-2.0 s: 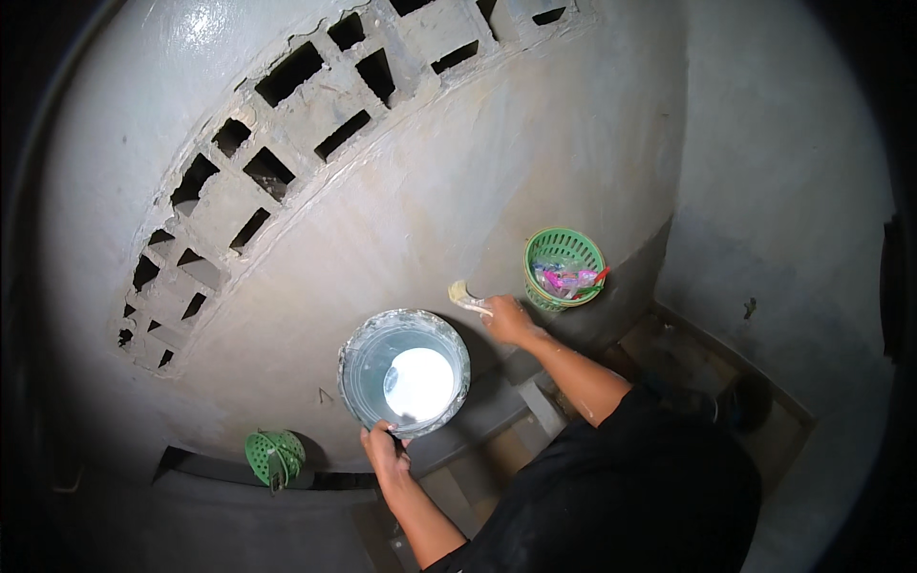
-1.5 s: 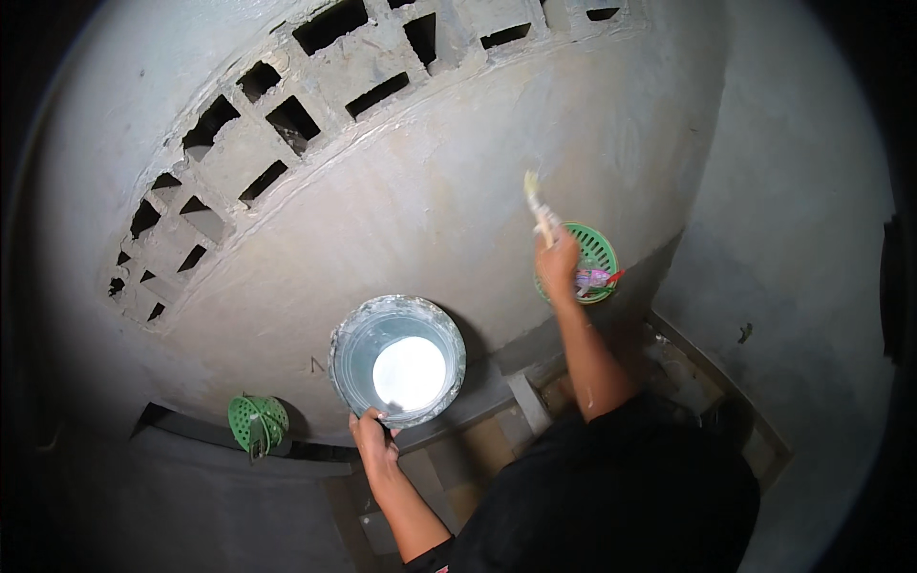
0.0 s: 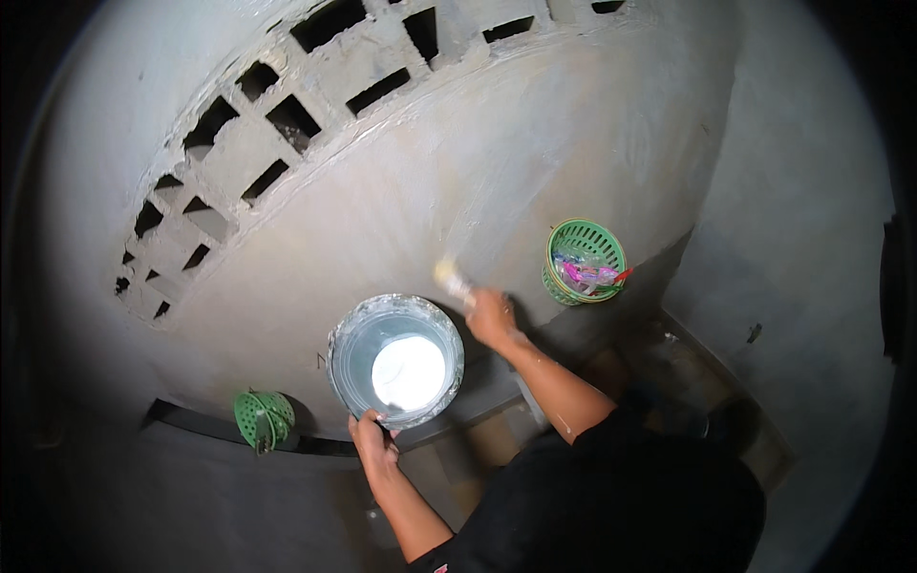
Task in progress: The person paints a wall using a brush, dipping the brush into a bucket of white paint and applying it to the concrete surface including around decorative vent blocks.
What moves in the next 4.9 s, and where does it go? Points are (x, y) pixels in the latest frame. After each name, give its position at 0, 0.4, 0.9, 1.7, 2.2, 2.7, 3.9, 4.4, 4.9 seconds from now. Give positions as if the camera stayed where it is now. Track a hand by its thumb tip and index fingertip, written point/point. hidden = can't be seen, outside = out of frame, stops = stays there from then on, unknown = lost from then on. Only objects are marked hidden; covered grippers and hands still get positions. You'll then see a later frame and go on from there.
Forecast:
gray plastic paint bucket: (396, 361) (382, 374) (385, 374) (393, 369) (393, 371) (390, 372) (404, 365) stops
paintbrush with red-tipped handle: (460, 288) (483, 206) (459, 218) (483, 121) (455, 161) (435, 261) (467, 295) (491, 239) (501, 173)
left hand: (378, 415)/(367, 396) (373, 432)/(361, 418) (374, 430)/(362, 413) (379, 425)/(368, 409) (381, 426)/(370, 410) (381, 427)/(369, 413) (392, 417)/(383, 400) (394, 418)/(385, 402) (389, 422)/(378, 406)
right hand: (471, 306)/(472, 301) (487, 237)/(493, 231) (474, 233)/(471, 219) (489, 147)/(496, 131) (469, 174)/(470, 154) (451, 269)/(447, 253) (480, 300)/(480, 286) (504, 264)/(506, 251) (514, 205)/(517, 190)

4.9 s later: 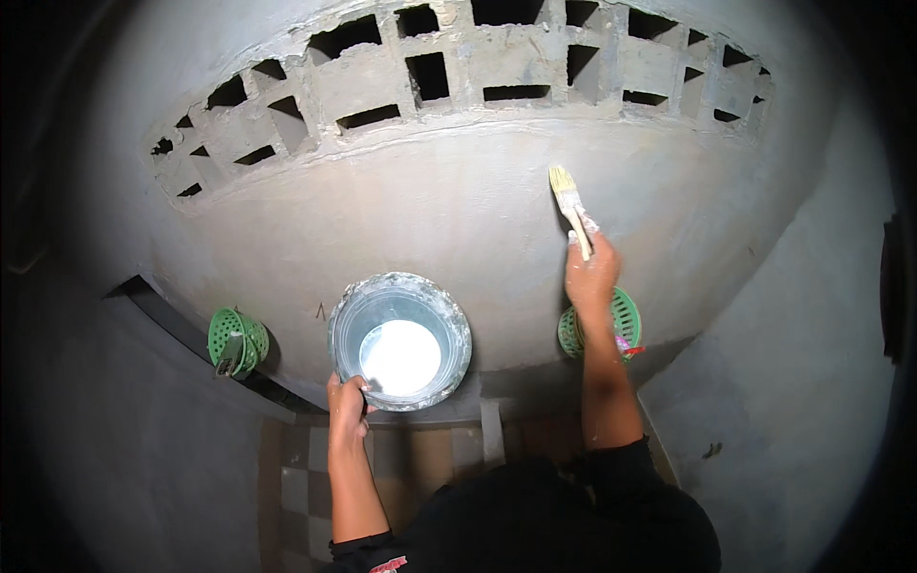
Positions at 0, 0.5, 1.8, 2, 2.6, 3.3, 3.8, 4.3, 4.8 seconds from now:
gray plastic paint bucket: (400, 341) (406, 336) (413, 353) (408, 354) (416, 349) (424, 348) (425, 350) (398, 356) (390, 353)
paintbrush with red-tipped handle: (572, 211) (530, 268) (580, 206) (533, 260) (526, 245) (513, 290) (527, 281) (565, 257) (539, 245)
left hand: (365, 384)/(359, 365) (369, 378)/(365, 358) (373, 390)/(367, 373) (370, 390)/(367, 371) (379, 381)/(380, 365) (391, 379)/(396, 361) (388, 378)/(391, 363) (357, 390)/(355, 372) (349, 391)/(349, 372)
right hand: (569, 243)/(577, 232) (540, 288)/(544, 273) (567, 241)/(573, 240) (527, 292)/(532, 296) (525, 276)/(534, 263) (521, 313)/(527, 297) (526, 307)/(534, 296) (556, 291)/(562, 282) (540, 271)/(547, 264)

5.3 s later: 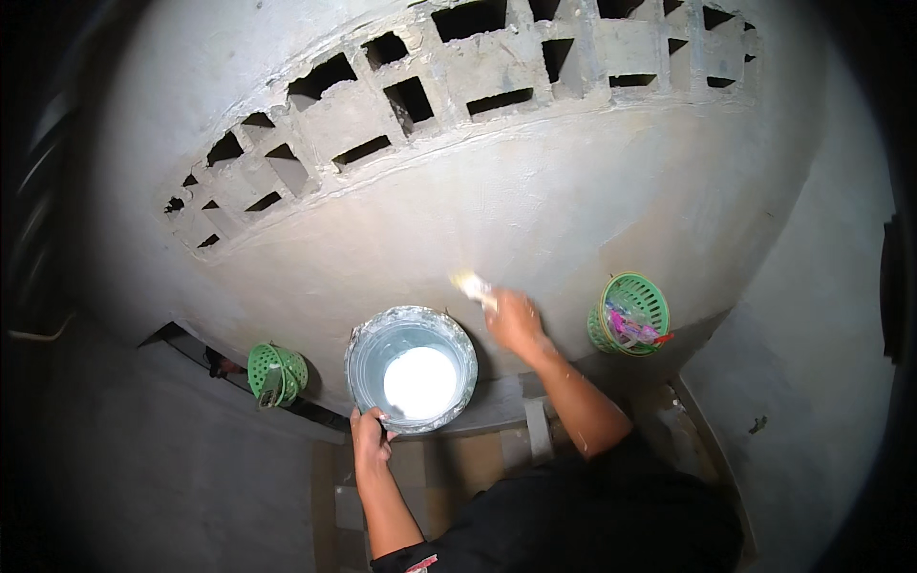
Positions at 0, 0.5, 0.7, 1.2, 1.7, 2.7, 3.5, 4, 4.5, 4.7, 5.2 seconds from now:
gray plastic paint bucket: (411, 368) (391, 385) (396, 391) (404, 399) (396, 395) (408, 391) (423, 391) (423, 384) (411, 384) (409, 382) (399, 379)
paintbrush with red-tipped handle: (479, 291) (460, 311) (444, 326) (431, 385) (413, 371) (428, 395) (398, 373) (398, 367) (414, 386) (412, 396) (415, 400)
left hand: (382, 412)/(377, 395) (373, 432)/(362, 412) (376, 438)/(364, 421) (385, 443)/(374, 425) (382, 445)/(366, 425) (395, 440)/(379, 421) (403, 437)/(391, 417) (403, 431)/(391, 412) (395, 433)/(381, 411) (392, 430)/(379, 410) (385, 430)/(370, 410)
right hand: (490, 309)/(491, 299) (468, 328)/(469, 312) (465, 346)/(454, 332) (435, 384)/(427, 376) (416, 367)/(414, 364) (431, 382)/(432, 381) (413, 376)/(404, 368) (416, 374)/(406, 367) (424, 377)/(417, 371) (422, 389)/(412, 382) (431, 398)/(417, 397)

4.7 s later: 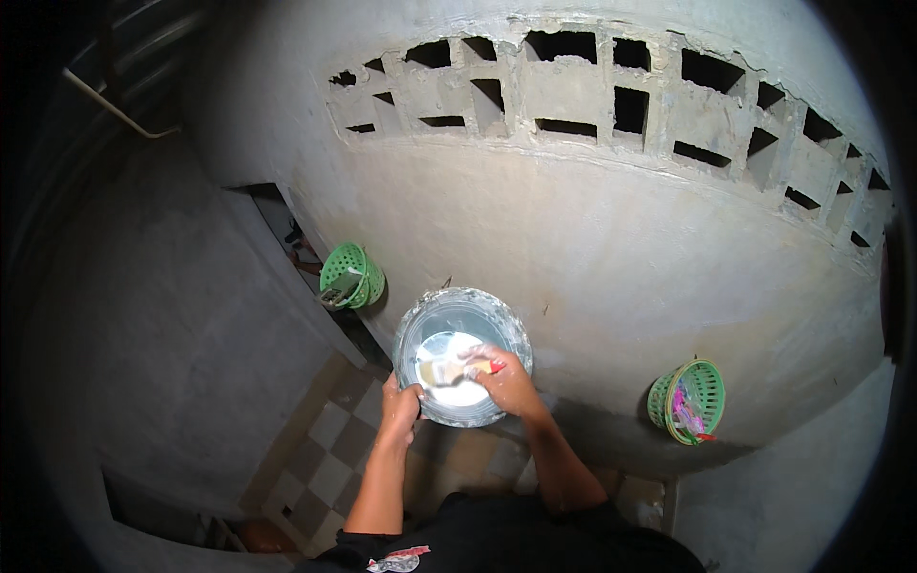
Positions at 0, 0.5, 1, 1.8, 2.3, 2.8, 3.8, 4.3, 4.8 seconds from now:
gray plastic paint bucket: (463, 357) (456, 349) (451, 345) (452, 345) (452, 343) (444, 345) (424, 350) (429, 343) (436, 342)
paintbrush with red-tipped handle: (458, 371) (458, 376) (464, 377) (476, 369) (480, 362) (540, 253) (566, 209) (552, 234) (537, 257)
left hand: (422, 390)/(421, 366) (416, 386)/(413, 361) (413, 383)/(409, 360) (415, 383)/(410, 357) (415, 383)/(410, 359) (410, 383)/(404, 359) (391, 389)/(385, 365) (395, 381)/(391, 360) (402, 378)/(397, 357)
right hand: (471, 370)/(465, 358) (474, 382)/(462, 374) (481, 376)/(473, 372) (487, 381)/(475, 370) (495, 367)/(480, 357) (542, 297)/(532, 278) (568, 250)/(557, 226) (559, 264)/(549, 245) (547, 285)/(535, 266)

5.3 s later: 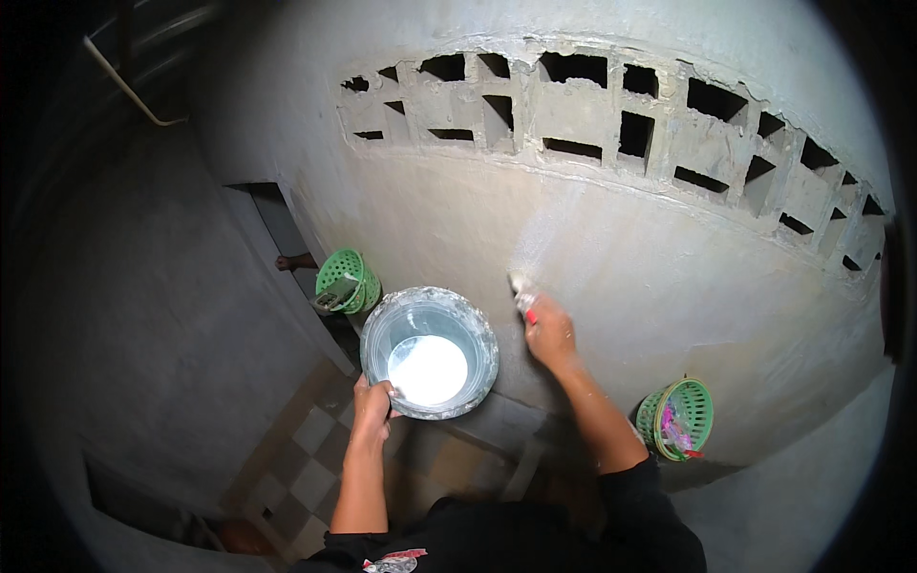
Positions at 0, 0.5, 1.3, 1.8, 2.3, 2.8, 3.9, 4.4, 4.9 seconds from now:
paintbrush with red-tipped handle: (523, 297) (510, 304) (535, 234) (522, 254) (528, 263) (525, 271) (522, 259) (539, 243) (530, 267)
right hand: (532, 319)/(524, 298) (524, 324)/(512, 308) (539, 273)/(527, 249) (528, 288)/(518, 266) (533, 295)/(526, 274) (534, 300)/(525, 278) (530, 296)/(520, 278) (550, 267)/(544, 254) (540, 292)/(531, 273)

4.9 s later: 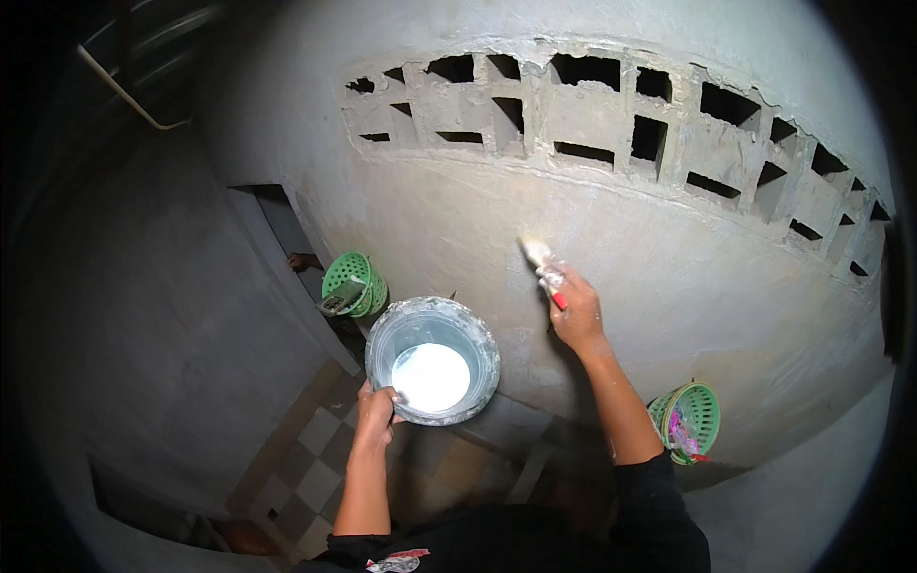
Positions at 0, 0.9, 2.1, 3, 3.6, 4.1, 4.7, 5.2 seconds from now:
paintbrush with red-tipped handle: (546, 271) (527, 297) (526, 313) (512, 264) (505, 279) (491, 284) (474, 269) (482, 247)
right hand: (555, 296)/(546, 277) (537, 322)/(528, 305) (539, 323)/(533, 319) (517, 296)/(513, 283) (505, 313)/(502, 298) (490, 315)/(488, 303) (476, 306)/(472, 294) (488, 270)/(483, 259)

